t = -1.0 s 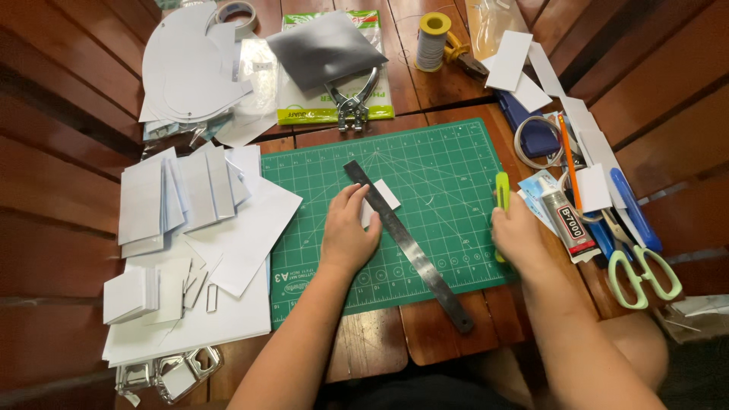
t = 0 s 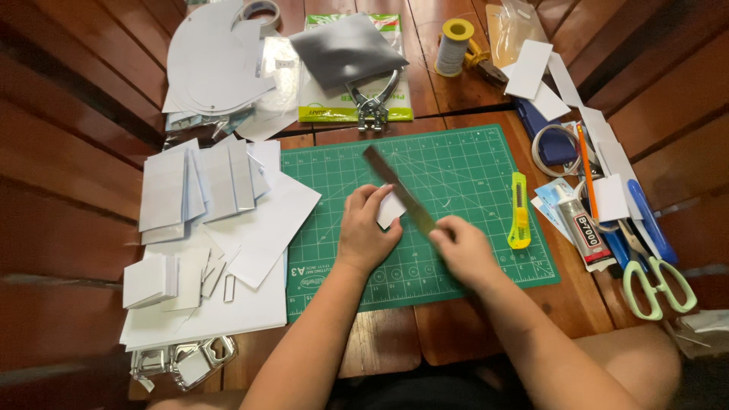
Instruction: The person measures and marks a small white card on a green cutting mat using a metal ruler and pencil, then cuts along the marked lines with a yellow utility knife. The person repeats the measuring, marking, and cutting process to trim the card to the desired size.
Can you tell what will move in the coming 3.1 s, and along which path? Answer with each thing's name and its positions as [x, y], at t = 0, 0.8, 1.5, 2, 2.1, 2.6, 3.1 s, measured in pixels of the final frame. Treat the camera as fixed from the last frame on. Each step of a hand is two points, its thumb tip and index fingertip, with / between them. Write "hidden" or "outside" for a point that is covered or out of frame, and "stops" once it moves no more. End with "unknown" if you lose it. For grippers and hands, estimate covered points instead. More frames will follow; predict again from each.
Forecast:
dark metal ruler: [417, 213] [480, 214] stops
small square white card: [390, 210] [415, 212] [406, 208] [408, 214] [406, 218] [405, 223] [407, 225]
small stack of folded white cards: [150, 280] [150, 280] [150, 280] [150, 280] [150, 280] [157, 277] [105, 278]
left hand: [394, 222]/[391, 188] [419, 231]/[399, 221] [389, 220]/[377, 197] [391, 224]/[389, 214] [387, 226]/[383, 216] [186, 289]/[135, 267] [109, 293]/[63, 277]
right hand: [431, 234]/[432, 226] [433, 223]/[441, 191] [421, 223]/[432, 200] [424, 223]/[428, 210] [422, 224]/[427, 211] [423, 228]/[430, 219] [421, 235]/[430, 211]

